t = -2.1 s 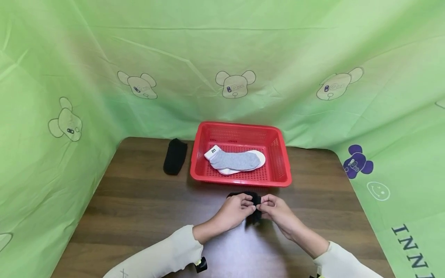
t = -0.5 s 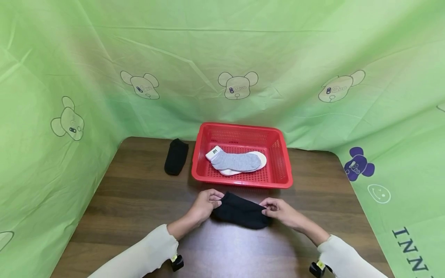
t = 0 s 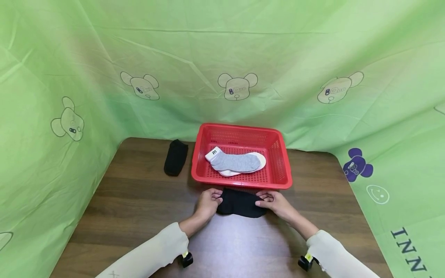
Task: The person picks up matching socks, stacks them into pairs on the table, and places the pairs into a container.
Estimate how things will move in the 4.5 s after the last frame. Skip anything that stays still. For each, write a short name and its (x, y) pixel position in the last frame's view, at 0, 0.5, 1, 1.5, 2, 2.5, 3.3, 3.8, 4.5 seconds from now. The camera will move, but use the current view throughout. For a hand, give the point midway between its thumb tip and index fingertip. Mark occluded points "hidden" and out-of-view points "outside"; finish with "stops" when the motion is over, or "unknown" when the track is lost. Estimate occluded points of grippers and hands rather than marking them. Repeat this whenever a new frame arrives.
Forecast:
black ankle sock: (176, 158) (176, 158) (176, 158) (176, 158) (176, 158) (176, 158) (176, 156) (174, 160) (180, 179)
left hand: (226, 198) (224, 198) (224, 198) (222, 199) (216, 199) (181, 179) (177, 175) (176, 179) (193, 198)
right hand: (262, 200) (263, 202) (266, 201) (268, 201) (270, 200) (294, 189) (288, 191) stops

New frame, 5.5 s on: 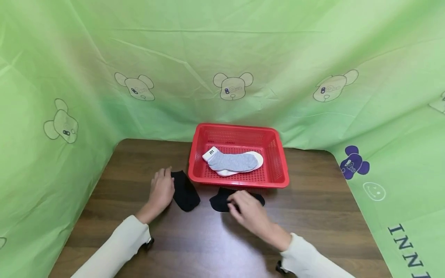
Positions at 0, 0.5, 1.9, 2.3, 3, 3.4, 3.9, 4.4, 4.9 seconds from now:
black ankle sock: (184, 192) (183, 190) (204, 198) (219, 201) (235, 201) (238, 201) (239, 200) (238, 201) (236, 209)
left hand: (176, 175) (176, 173) (187, 192) (201, 197) (219, 201) (221, 200) (222, 200) (219, 202) (219, 209)
right hand: (234, 204) (196, 197) (226, 200) (246, 200) (265, 199) (268, 198) (267, 196) (263, 201) (263, 209)

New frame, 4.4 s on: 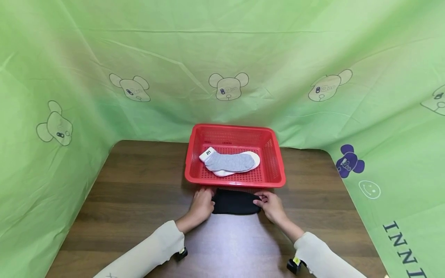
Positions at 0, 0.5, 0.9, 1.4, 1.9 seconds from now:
black ankle sock: (235, 202) (233, 209) (234, 192) (232, 152) (231, 158)
left hand: (216, 203) (216, 210) (215, 186) (213, 148) (213, 155)
right hand: (260, 201) (260, 209) (265, 193) (263, 151) (257, 153)

